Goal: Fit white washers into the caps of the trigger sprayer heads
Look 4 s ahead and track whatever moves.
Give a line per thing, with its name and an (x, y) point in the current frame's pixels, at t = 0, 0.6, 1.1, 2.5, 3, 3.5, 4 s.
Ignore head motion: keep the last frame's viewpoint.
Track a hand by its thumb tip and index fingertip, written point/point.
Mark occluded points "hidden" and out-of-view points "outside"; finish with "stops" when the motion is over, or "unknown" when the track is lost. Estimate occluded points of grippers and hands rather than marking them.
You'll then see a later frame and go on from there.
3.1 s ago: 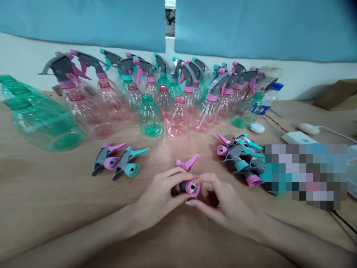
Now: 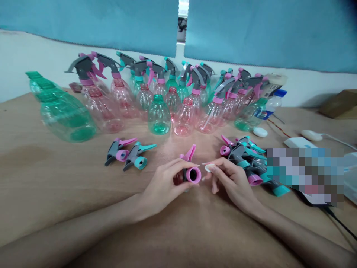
small white washer: (210, 167) (198, 181) (197, 180) (197, 181) (198, 181) stops
right hand: (209, 167)/(207, 173) (199, 182)/(211, 178) (204, 183)/(205, 181) (204, 188)/(200, 181) (200, 186)/(197, 182) (203, 185)/(202, 183) (202, 198)/(196, 184)

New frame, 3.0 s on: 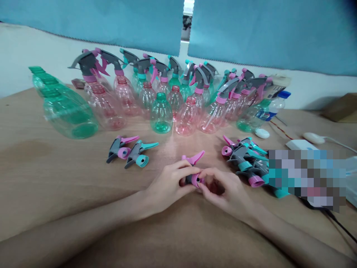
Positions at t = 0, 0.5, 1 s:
right hand: (202, 186)/(199, 181) (205, 184)/(204, 182) (204, 197)/(198, 183)

